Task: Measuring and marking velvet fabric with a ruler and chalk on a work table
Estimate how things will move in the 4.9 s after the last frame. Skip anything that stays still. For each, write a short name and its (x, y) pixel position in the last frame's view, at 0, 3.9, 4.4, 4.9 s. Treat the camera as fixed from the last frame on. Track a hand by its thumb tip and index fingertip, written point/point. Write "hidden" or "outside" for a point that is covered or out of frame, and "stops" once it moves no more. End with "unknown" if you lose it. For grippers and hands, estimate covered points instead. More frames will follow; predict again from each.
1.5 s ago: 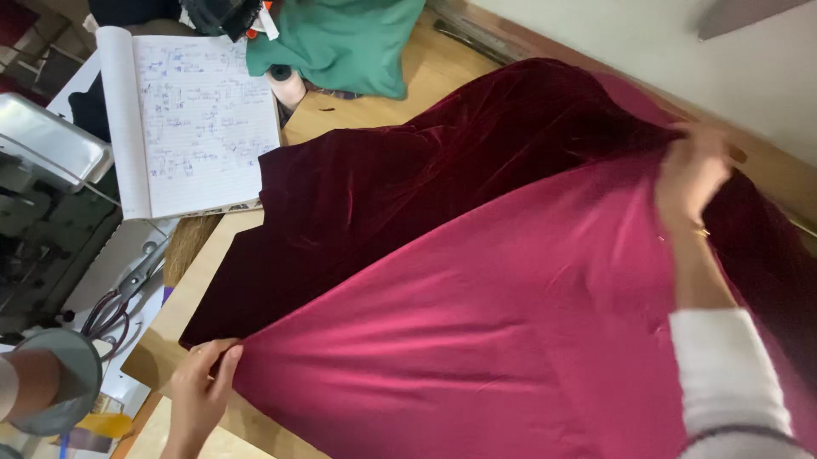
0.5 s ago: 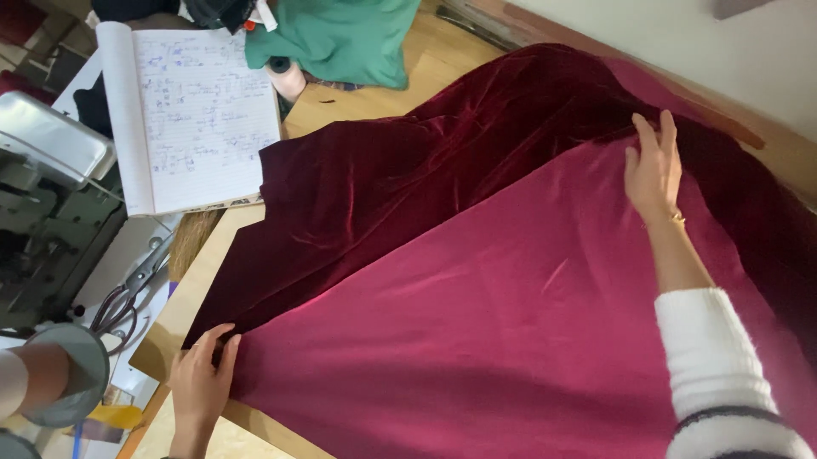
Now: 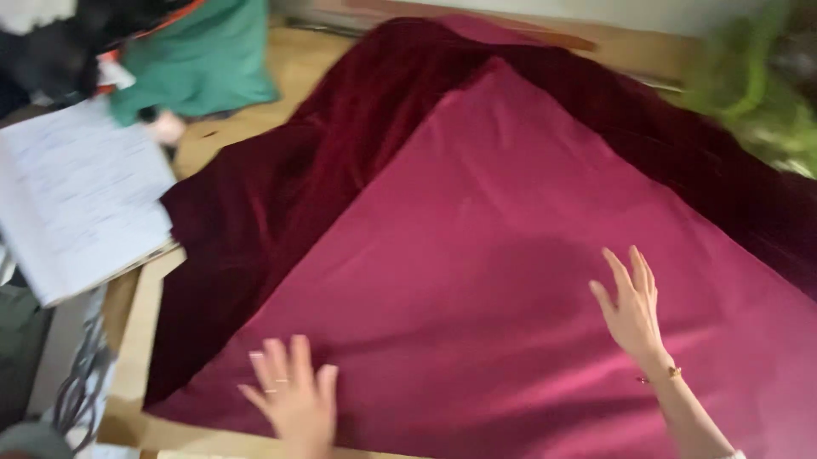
burgundy velvet fabric: (485, 217) (486, 190) (478, 229) (603, 294)
right hand: (597, 283)/(608, 249) outside outside outside

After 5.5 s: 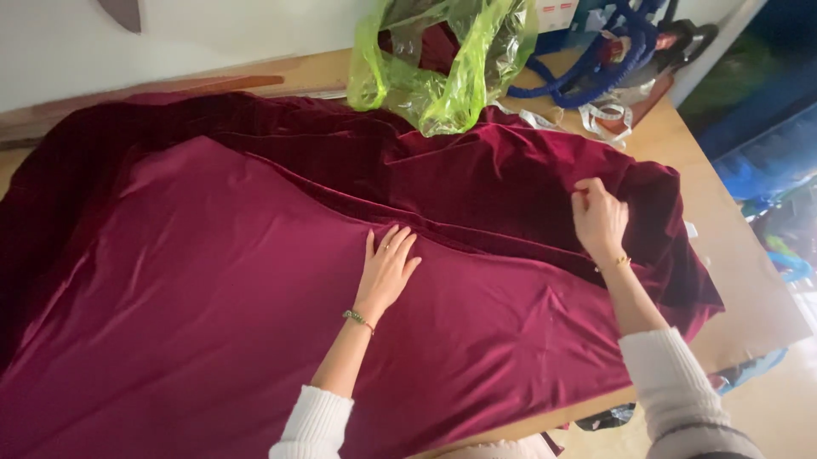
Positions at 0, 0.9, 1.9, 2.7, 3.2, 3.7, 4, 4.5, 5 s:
burgundy velvet fabric: (306, 261) (303, 252) (287, 253) (299, 253) (305, 256) (293, 259) (271, 253) (236, 291) (172, 293)
left hand: (419, 258)/(415, 236) (410, 224)/(405, 203) (497, 401)/(501, 354) (505, 381)/(500, 379) (521, 398)/(514, 359) (521, 413)/(518, 366) (464, 380)/(446, 343) (400, 403)/(372, 368) outside
right hand: (573, 198)/(575, 193) (542, 234)/(547, 208) (617, 296)/(620, 281) (651, 301)/(660, 309) (684, 315)/(719, 317) (721, 308)/(715, 310) (561, 325)/(562, 290) unknown

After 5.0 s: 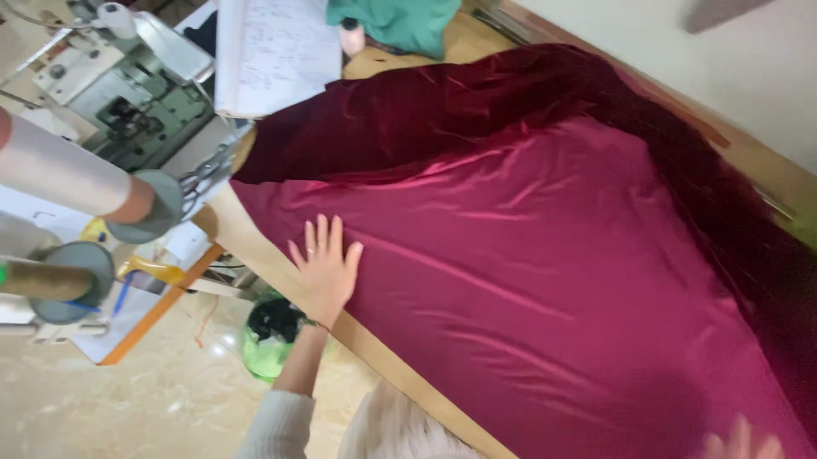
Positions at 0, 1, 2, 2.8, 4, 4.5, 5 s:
burgundy velvet fabric: (581, 249) (587, 207) (556, 196) (568, 225) (571, 201) stops
left hand: (360, 244)/(338, 218) (363, 143)/(363, 130) (290, 186)/(282, 173) (467, 223)/(471, 187) (531, 12)/(534, 2) (521, 82)/(521, 56) (431, 202)/(433, 162)
right hand: (682, 418)/(712, 393) (489, 150)/(489, 128) (480, 132)/(479, 125) (629, 148)/(639, 132) (699, 89)/(713, 77) (632, 114)/(654, 89) (612, 121)/(620, 121)

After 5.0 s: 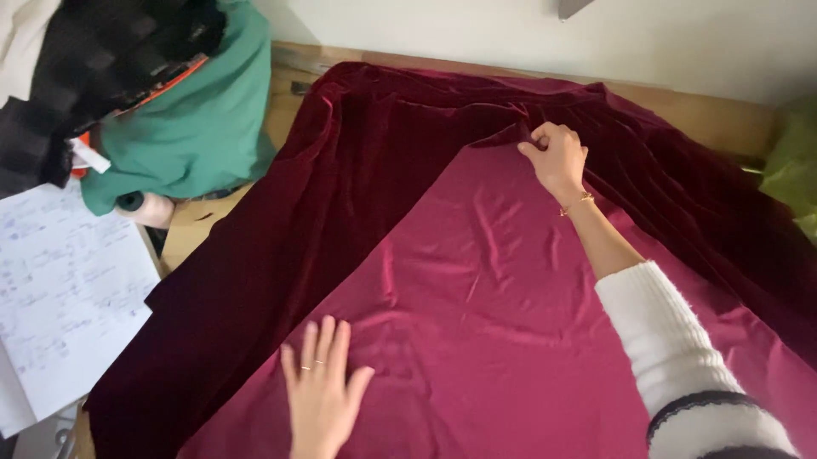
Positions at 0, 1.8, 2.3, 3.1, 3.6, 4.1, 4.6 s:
burgundy velvet fabric: (523, 280) (510, 284) (505, 282) (581, 333) (561, 307) (560, 308) (554, 283)
right hand: (523, 144)/(532, 141) outside outside (802, 405)/outside outside (670, 347)/(662, 307) (674, 269)/(667, 240)

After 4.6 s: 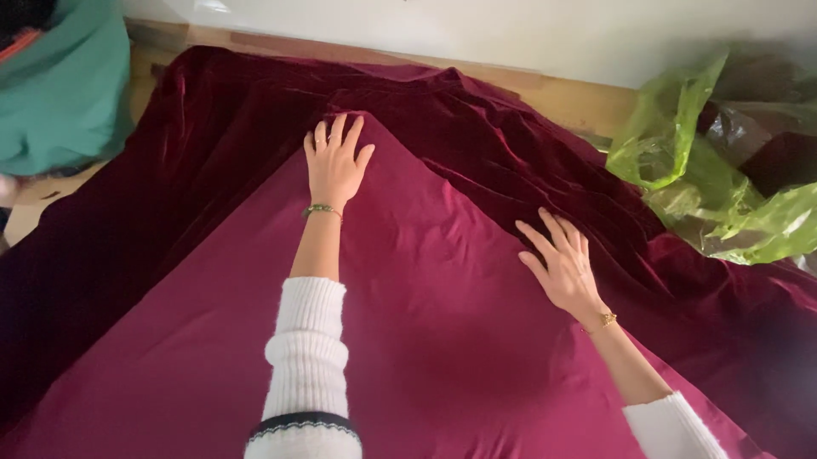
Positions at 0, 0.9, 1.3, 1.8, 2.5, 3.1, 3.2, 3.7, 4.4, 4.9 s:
burgundy velvet fabric: (415, 268) (429, 296) (435, 311) (459, 304) (525, 317) (570, 346) (587, 343) (649, 398) (591, 394) (560, 374)
left hand: (371, 146)/(359, 120) (488, 307)/(483, 262) (566, 412)/(567, 363) (594, 366)/(595, 323) outside outside outside outside outside outside
right hand: (523, 252)/(519, 224) (575, 381)/(596, 348) outside outside outside outside outside outside outside outside

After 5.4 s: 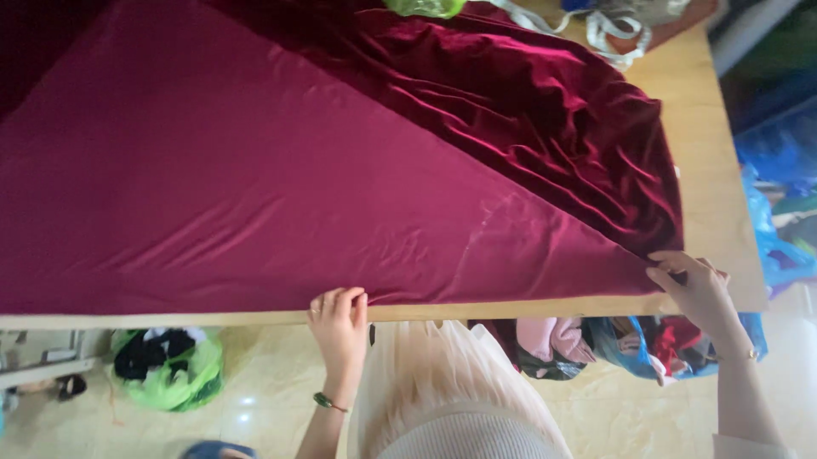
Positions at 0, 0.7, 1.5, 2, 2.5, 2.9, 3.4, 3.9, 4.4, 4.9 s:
burgundy velvet fabric: (230, 108) (227, 120) (223, 124) (223, 118) (223, 118) (213, 120) (212, 114) (202, 106) (215, 117) (215, 112)
left hand: (363, 295)/(360, 292) (364, 283)/(359, 290) (359, 288)/(352, 287) (426, 331)/(414, 311) (397, 324)/(404, 325) (395, 310)/(395, 318) (398, 308)/(406, 318) (402, 310)/(409, 318) (464, 295)/(460, 322) (485, 306)/(484, 322)
right hand: (652, 271)/(649, 261) (603, 250)/(617, 258) (612, 261)/(615, 266) (531, 213)/(526, 203) (476, 182)/(484, 169) (428, 145)/(427, 125) (415, 130)/(421, 127) (419, 133)/(421, 124) (504, 192)/(502, 180) (526, 197)/(520, 174)

